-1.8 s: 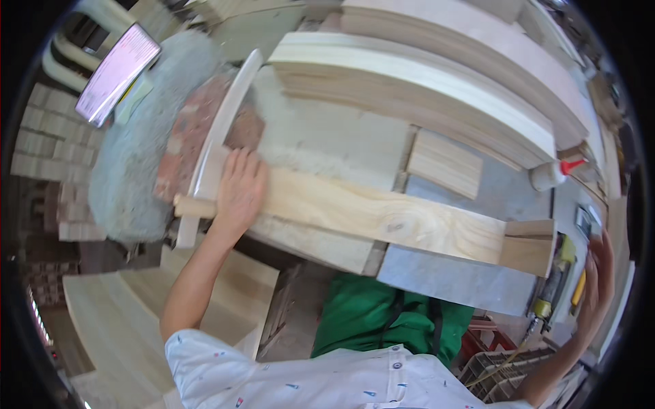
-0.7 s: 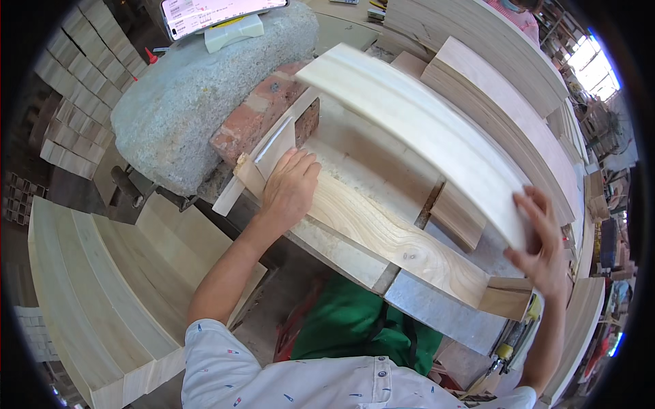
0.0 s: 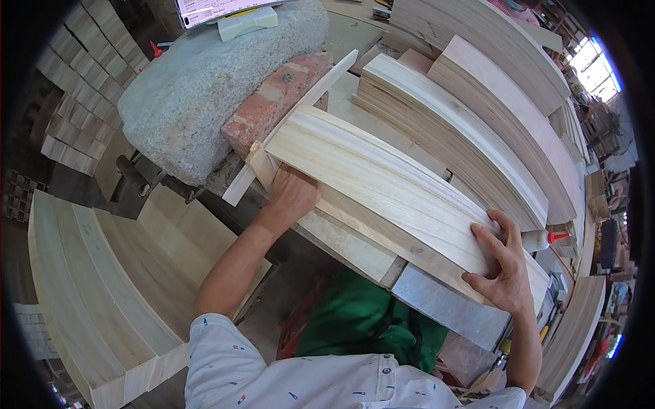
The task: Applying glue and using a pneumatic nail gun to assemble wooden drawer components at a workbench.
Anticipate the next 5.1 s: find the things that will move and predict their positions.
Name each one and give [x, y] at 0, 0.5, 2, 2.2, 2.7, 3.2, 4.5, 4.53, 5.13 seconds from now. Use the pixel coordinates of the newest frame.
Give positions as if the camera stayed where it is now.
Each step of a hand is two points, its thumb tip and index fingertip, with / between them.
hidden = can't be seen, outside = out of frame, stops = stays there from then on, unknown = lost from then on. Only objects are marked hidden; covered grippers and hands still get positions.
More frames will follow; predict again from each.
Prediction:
long pale wooden plank: [399, 192] [397, 191] [410, 186] [409, 190] [422, 212] [441, 223] [420, 215] stops
olive-green pneumatic nail gun: [509, 346] [509, 346] [509, 346] [509, 346] [509, 346] [509, 346] [321, 92] [322, 95] [310, 97]
left hand: [320, 172]/[322, 158] [321, 175]/[326, 158] [378, 221]/[367, 155] [375, 224]/[365, 155] [345, 212]/[357, 161] [336, 187]/[355, 155] [364, 217]/[377, 174] stops
right hand: [470, 279]/[474, 230] [466, 280]/[469, 230] [478, 290]/[475, 234] [476, 291]/[473, 236] [457, 276]/[453, 224] [540, 314]/[552, 306] [341, 110]/[352, 99] [338, 117]/[347, 102] [328, 110]/[338, 103]

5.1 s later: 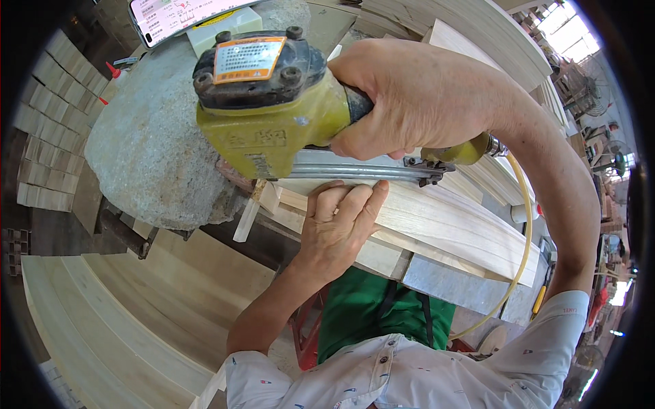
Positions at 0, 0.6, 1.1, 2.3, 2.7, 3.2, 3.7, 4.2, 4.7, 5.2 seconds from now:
long pale wooden plank: [425, 218] [426, 217] [416, 207] [414, 204] [413, 204] [415, 209] [450, 216] [514, 252] [514, 244] [510, 242]
olive-green pneumatic nail gun: [317, 120] [320, 119] [375, 81] [360, 74] [362, 75] [470, 81] [583, 302] [539, 294] [537, 300] [537, 300]
left hand: [372, 228]/[383, 186] [373, 225]/[384, 186] [370, 228]/[383, 185] [372, 230]/[389, 186] [373, 229]/[384, 185] [368, 227]/[382, 185] [334, 204]/[354, 170] [494, 281]/[536, 257] [508, 267]/[524, 259] [512, 266]/[527, 260]
right hand: [348, 142]/[351, 126] [358, 131]/[352, 122] [379, 103]/[396, 105] [370, 96]/[382, 94] [371, 95]/[385, 96] [466, 98]/[467, 87] [579, 297]/[578, 298] [533, 285]/[526, 287] [510, 283]/[527, 276] [496, 269]/[515, 257]

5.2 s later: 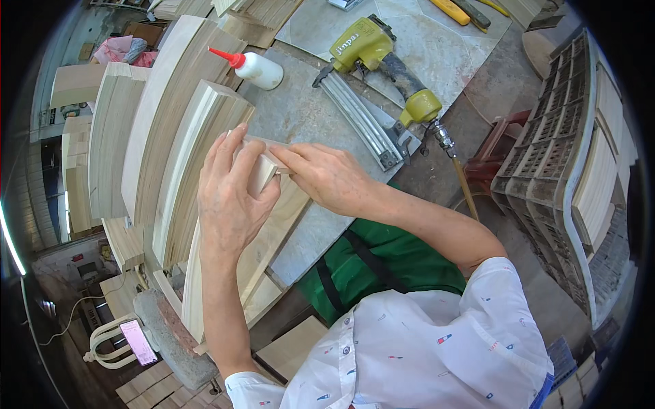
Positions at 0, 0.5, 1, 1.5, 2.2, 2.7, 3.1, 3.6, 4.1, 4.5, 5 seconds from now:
long pale wooden plank: [200, 245] [200, 243] [199, 241] [207, 244] [206, 256] [207, 251] [209, 251] [205, 251] [221, 238] [218, 238] [230, 248]
olive-green pneumatic nail gun: [381, 74] [381, 74] [381, 74] [368, 65] [353, 45] [260, 130] [261, 136] [328, 87] [382, 101] [365, 86] [366, 64]
left hand: [266, 179]/[259, 144] [263, 177]/[261, 141] [265, 175]/[260, 145] [269, 174]/[262, 144] [285, 166]/[272, 136] [288, 161]/[275, 134] [283, 159]/[273, 136] [281, 163]/[256, 125] [251, 151]/[267, 115] [250, 152]/[254, 126] [250, 164]/[254, 140]
right hand: [295, 175]/[275, 145] [296, 174]/[275, 141] [297, 171]/[277, 144] [365, 57]/[377, 42] [361, 76]/[381, 60] [277, 181]/[309, 124] [274, 176]/[304, 125] [344, 130]/[371, 99] [398, 141]/[423, 123] [380, 119]/[399, 99] [380, 80]/[389, 77]

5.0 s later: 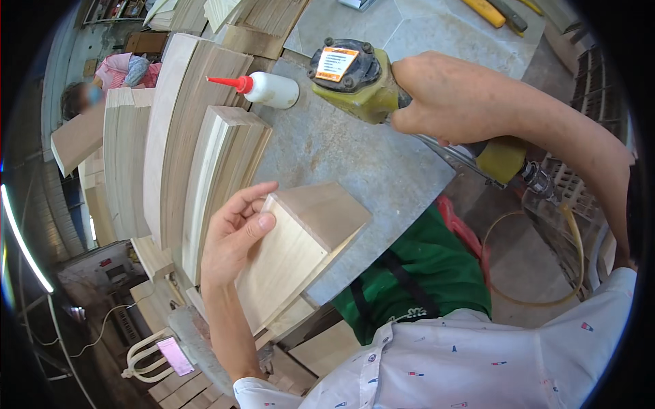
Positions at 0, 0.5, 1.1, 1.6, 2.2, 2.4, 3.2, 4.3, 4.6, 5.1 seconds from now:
long pale wooden plank: [261, 281] [251, 291] [259, 282] [263, 275] stops
olive-green pneumatic nail gun: [394, 102] [386, 103] [400, 104] [399, 103] [400, 100] [404, 101] [238, 159] [232, 192] [232, 188] [275, 208]
left hand: [273, 218]/[275, 186] [268, 226]/[268, 192] [276, 219]/[275, 193] [276, 214]/[279, 175] [273, 214]/[275, 184] [275, 216]/[278, 193] [287, 201]/[288, 161] [289, 200]/[286, 162] [289, 199]/[287, 162] [289, 194]/[290, 156]
right hand: [410, 119]/[419, 108] [408, 111]/[424, 111] [416, 116]/[420, 101] [412, 122]/[417, 106] [413, 121]/[417, 107] [414, 123]/[422, 108] [248, 235]/[285, 172] [243, 253]/[260, 195] [244, 247]/[262, 190] [283, 288]/[323, 233]

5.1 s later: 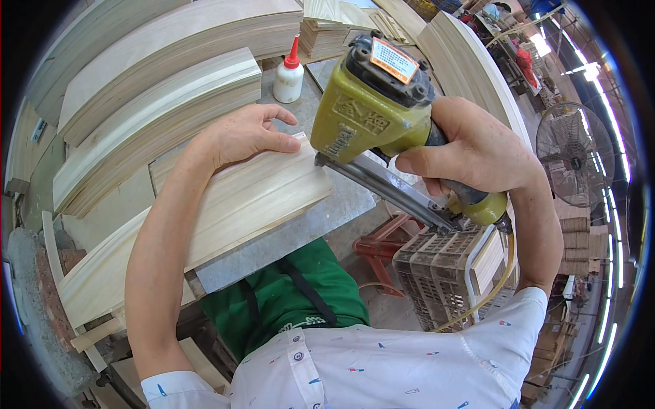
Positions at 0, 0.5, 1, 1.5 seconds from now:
long pale wooden plank: [194, 220] [190, 219] [180, 221] [203, 175]
three-sided wooden drawer frame: [220, 258] [220, 258] [220, 258] [230, 273]
olive-green pneumatic nail gun: [394, 128] [419, 111] [374, 97] [372, 123]
left hand: [298, 146]/[293, 127] [298, 148]/[279, 124] [143, 285]/[127, 255] [147, 211]/[148, 193]
right hand: [406, 160]/[411, 153] [425, 136]/[426, 131] [387, 112]/[389, 109] [366, 139]/[369, 130]

